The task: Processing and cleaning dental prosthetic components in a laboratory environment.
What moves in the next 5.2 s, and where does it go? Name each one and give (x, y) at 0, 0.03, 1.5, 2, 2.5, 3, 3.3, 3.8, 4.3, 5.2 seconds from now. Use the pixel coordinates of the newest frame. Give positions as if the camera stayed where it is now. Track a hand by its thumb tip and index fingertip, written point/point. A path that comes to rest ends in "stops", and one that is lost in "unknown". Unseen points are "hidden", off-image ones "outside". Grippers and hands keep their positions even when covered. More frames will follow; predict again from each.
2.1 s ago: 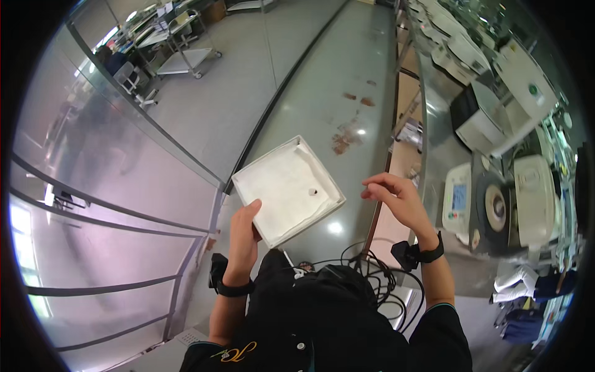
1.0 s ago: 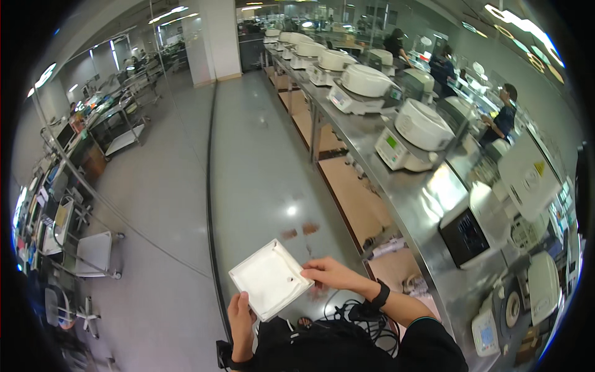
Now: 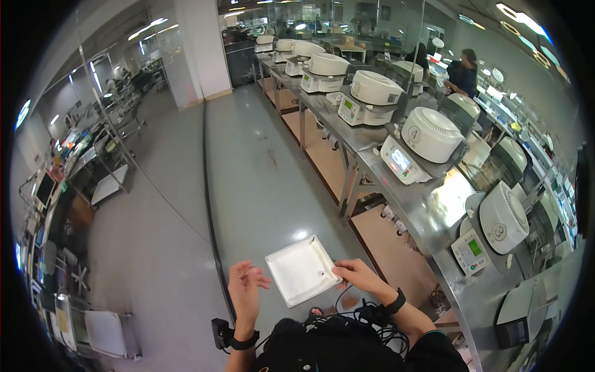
white square tray with tissue lining: (303, 271) (301, 266) (449, 298) (455, 307) (460, 302) (469, 298) stops
small white dental crown: (321, 273) (319, 269) (449, 308) (454, 318) (459, 311) (465, 306) hidden hidden hidden (470, 308)
small yellowish tooth die: hidden hidden (456, 287) (464, 297) (467, 290) (473, 285) stops
left hand: (249, 269)/(254, 265) (255, 263)/(258, 260) (425, 259)/(422, 258) (435, 267)/(432, 261) (474, 265)/(464, 265) (473, 266)/(463, 268) (490, 280)/(489, 278) (497, 281)/(502, 272) (495, 277)/(498, 273) (502, 273)/(505, 271)
right hand: (334, 269)/(328, 270) (332, 266)/(327, 268) (452, 314)/(446, 315) (456, 324)/(451, 324) (462, 316)/(458, 320) (464, 308)/(470, 307) (457, 309)/(460, 311) (462, 311)/(464, 313) (465, 308)/(467, 310) (467, 306)/(470, 308)

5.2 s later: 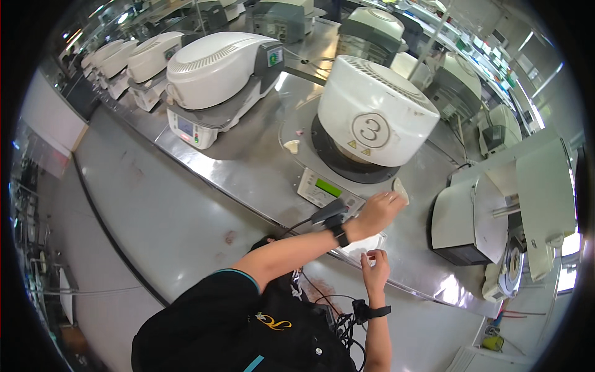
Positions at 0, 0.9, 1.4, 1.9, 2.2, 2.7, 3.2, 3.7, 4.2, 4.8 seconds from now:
small white dental crown: (371, 258) (338, 224) (325, 211) (321, 213) (321, 218) (320, 223) (322, 226) (326, 226) (340, 190) (334, 185)
small wedge-shaped honeycomb firing tray: (292, 146) (292, 146) (292, 146) (292, 146) (291, 146) (291, 147) (291, 147) (289, 145) (305, 158) (314, 201)
left hand: (397, 208)/(401, 205) (294, 149)/(296, 144) (227, 111)/(224, 107) (262, 133)/(265, 131) (289, 146)/(290, 146) (290, 146)/(290, 145) (289, 147)/(291, 143) (291, 155)/(290, 134) (299, 172)/(312, 152) (307, 197)/(333, 198)
right hand: (364, 256)/(370, 256) (335, 225)/(341, 223) (324, 215)/(330, 212) (320, 216)/(326, 213) (320, 222)/(326, 219) (320, 227)/(326, 225) (322, 230)/(327, 228) (326, 230)/(331, 229) (335, 195)/(343, 193) (331, 189)/(328, 185)

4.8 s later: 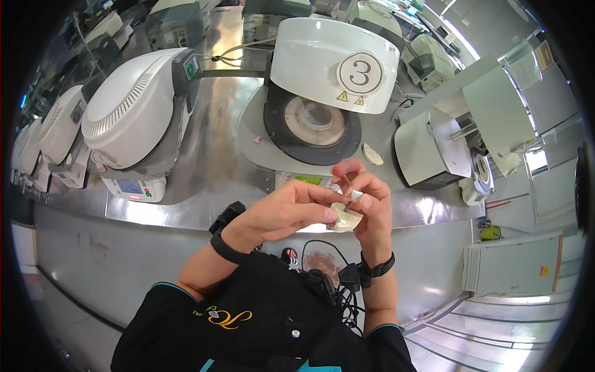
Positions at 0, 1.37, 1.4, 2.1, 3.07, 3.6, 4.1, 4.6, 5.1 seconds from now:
small white dental crown: (356, 195) (348, 207) (349, 207) (344, 209) (266, 168) (266, 168) (270, 166) (270, 169) (275, 165)
small wedge-shaped honeycomb firing tray: (345, 218) (337, 219) (337, 219) (333, 221) (274, 177) stops
left hand: (333, 215)/(350, 202) (328, 220)/(344, 204) (328, 221)/(344, 205) (328, 216)/(347, 207) (262, 179)/(271, 156) (258, 178)/(267, 157) (257, 177)/(268, 154) (266, 196)/(272, 158) (270, 189)/(275, 157)
right hand: (358, 201)/(348, 195) (344, 216)/(344, 203) (343, 216)/(344, 203) (345, 219)/(345, 202) (317, 196)/(341, 181) (318, 194)/(335, 183) (303, 198)/(343, 185) (297, 198)/(344, 187) (294, 197)/(341, 189)

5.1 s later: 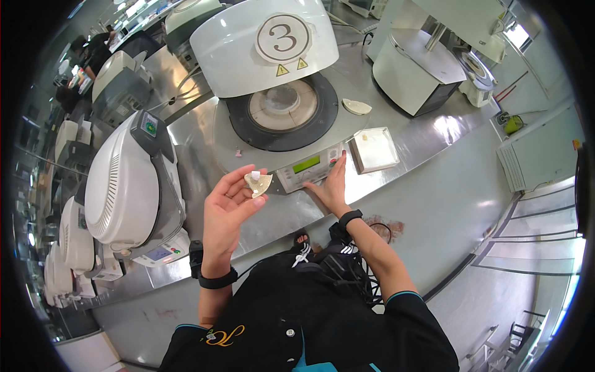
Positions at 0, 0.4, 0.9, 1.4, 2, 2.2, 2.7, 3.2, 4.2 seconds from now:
small white dental crown: (256, 175) (261, 179) (269, 178) (276, 165) (270, 151) (269, 150) (269, 148) (270, 123) (279, 110)
small wedge-shaped honeycomb firing tray: (259, 183) (265, 186) (273, 188) (280, 175) (274, 159) (274, 159) (273, 155) (272, 129) (282, 116)
left hand: (262, 200)/(253, 166) (265, 202)/(255, 169) (271, 201)/(261, 170) (276, 189)/(265, 161) (272, 173)/(262, 150) (271, 172)/(262, 151) (273, 167)/(261, 147) (275, 138)/(264, 126) (281, 124)/(272, 111)
right hand: (307, 185)/(345, 154) (307, 185)/(346, 155) (306, 185)/(345, 155) (318, 172)/(339, 155) (321, 173)/(338, 157) (319, 174)/(338, 157) (323, 174)/(339, 158) (325, 174)/(339, 158) (336, 164)/(341, 159)

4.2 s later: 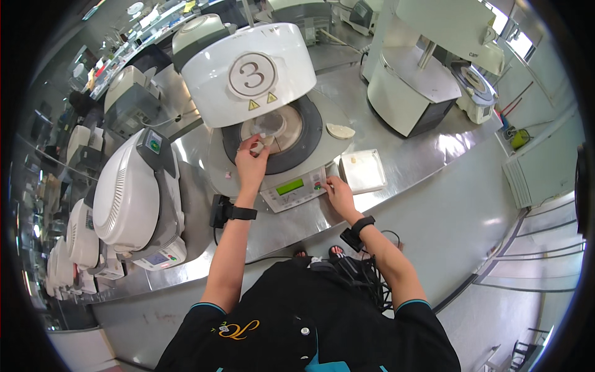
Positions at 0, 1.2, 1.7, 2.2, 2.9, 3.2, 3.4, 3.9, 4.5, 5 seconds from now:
white square tray with tissue lining: (363, 171) (363, 171) (362, 172) (404, 193) (454, 240) (436, 221) (435, 219) (458, 217) (507, 210) (520, 187)
small white dental crown: (263, 136) hidden (269, 121) (269, 121) (269, 121) (269, 121) (269, 121) (269, 121) hidden hidden
small wedge-shaped honeycomb firing tray: (267, 141) (272, 127) (272, 127) (272, 127) (272, 127) (272, 127) (272, 127) (272, 127) (272, 127) hidden
small yellowish tooth die: (353, 160) (353, 160) (353, 161) (397, 182) hidden hidden hidden (457, 201) (508, 200) (520, 176)
left hand: (267, 148)/(260, 136) (260, 142)/(257, 129) (229, 227)/(235, 221) (325, 201)/(328, 195) (368, 283)/(362, 277) (364, 289)/(358, 284) (364, 289)/(358, 283) (366, 260)/(363, 254) (427, 229)/(423, 232) (450, 201)/(446, 203)
right hand: (324, 186)/(329, 181) (370, 196)/(372, 194) (384, 179)/(385, 183) (426, 203)/(425, 205) (463, 254)/(462, 258) (455, 240)/(454, 244) (453, 234)/(454, 242) (472, 228)/(470, 234) (517, 218)/(514, 225) (528, 197)/(527, 201)

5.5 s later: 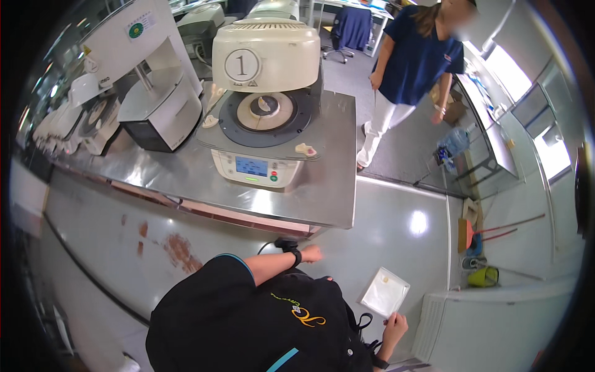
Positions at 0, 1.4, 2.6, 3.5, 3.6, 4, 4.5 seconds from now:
white square tray with tissue lining: (385, 293) (385, 114) (412, 40) (408, 21) (408, 19) (414, 19) (412, 16)
small yellowish tooth die: (385, 278) (376, 106) (408, 37) (416, 16) stops
left hand: (319, 257)/(315, 262) (370, 174)/(355, 174) (407, 34)/(405, 38) (403, 16)/(403, 18) (403, 15)/(403, 17) (409, 15)/(410, 17) (408, 13)/(408, 14)
right hand: (396, 316)/(392, 320) (404, 119)/(405, 122) (418, 35)/(417, 31) (415, 16)/(415, 15) stops

